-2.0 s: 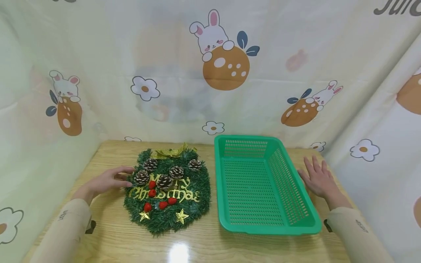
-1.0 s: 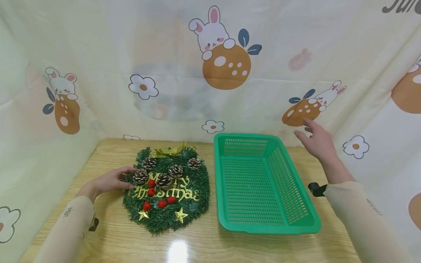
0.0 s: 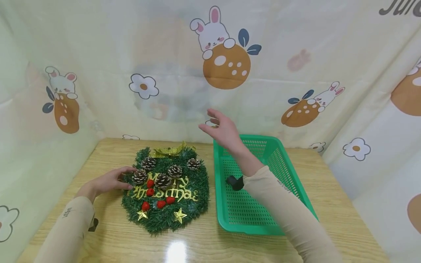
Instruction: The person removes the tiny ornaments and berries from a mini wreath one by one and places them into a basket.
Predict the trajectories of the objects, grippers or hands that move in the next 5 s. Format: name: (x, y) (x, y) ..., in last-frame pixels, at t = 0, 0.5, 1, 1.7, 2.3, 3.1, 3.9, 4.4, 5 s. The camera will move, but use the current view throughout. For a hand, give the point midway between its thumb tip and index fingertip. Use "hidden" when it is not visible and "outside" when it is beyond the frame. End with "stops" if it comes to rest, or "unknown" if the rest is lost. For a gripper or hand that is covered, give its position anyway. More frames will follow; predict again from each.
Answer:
right hand: (210, 117) (178, 129) (164, 146) (150, 163) (145, 171) stops

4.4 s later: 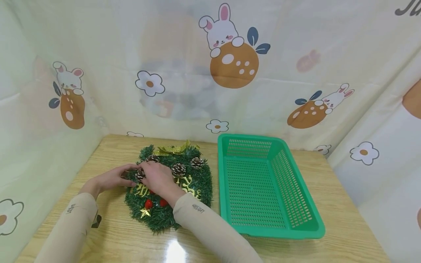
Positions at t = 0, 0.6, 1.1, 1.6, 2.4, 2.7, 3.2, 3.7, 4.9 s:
white-tipped pine cone: (141, 174) (140, 172) (139, 173) (137, 175) (135, 176) (136, 175) (138, 171) (141, 167) (165, 138)
right hand: (149, 172) (147, 170) (146, 171) (143, 172) (142, 173) (142, 173) (144, 168) (148, 164) (168, 136)

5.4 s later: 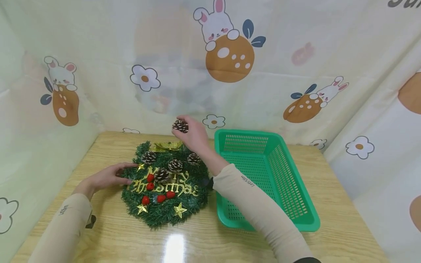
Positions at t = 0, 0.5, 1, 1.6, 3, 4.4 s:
white-tipped pine cone: (180, 126) (204, 122) (230, 129) (230, 144) (228, 161) (228, 161)
right hand: (183, 124) (206, 121) (232, 128) (233, 143) (232, 139) (199, 128)

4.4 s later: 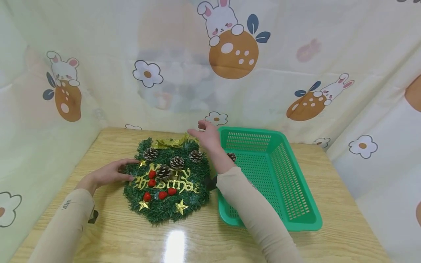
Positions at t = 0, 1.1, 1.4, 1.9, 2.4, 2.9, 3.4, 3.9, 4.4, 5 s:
white-tipped pine cone: (196, 156) hidden hidden (194, 146) (197, 140) (203, 131) (216, 125) (231, 127) (246, 134) (250, 146)
right hand: (201, 126) (198, 142) (198, 148) (199, 148) (200, 139) (202, 130) (214, 123) (230, 125) (245, 133) (248, 145)

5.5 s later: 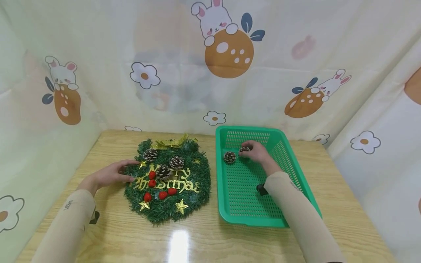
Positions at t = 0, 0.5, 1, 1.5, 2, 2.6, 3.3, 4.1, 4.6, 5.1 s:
right hand: (246, 149) (245, 150) (247, 150) (246, 136) (233, 120) (211, 122) (190, 134) (182, 146) (183, 152) (182, 155)

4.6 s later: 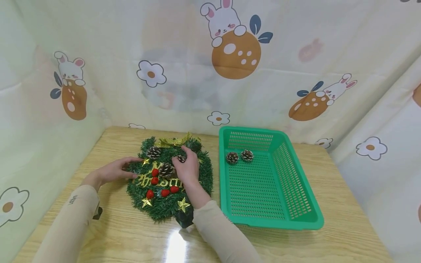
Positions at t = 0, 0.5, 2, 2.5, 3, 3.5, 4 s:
white-tipped pine cone: (181, 159) (180, 159) (179, 160) (179, 158) (182, 153) (183, 144) (195, 124)
right hand: (186, 151) (185, 154) (185, 156) (185, 153) (186, 149) (187, 140) (198, 122)

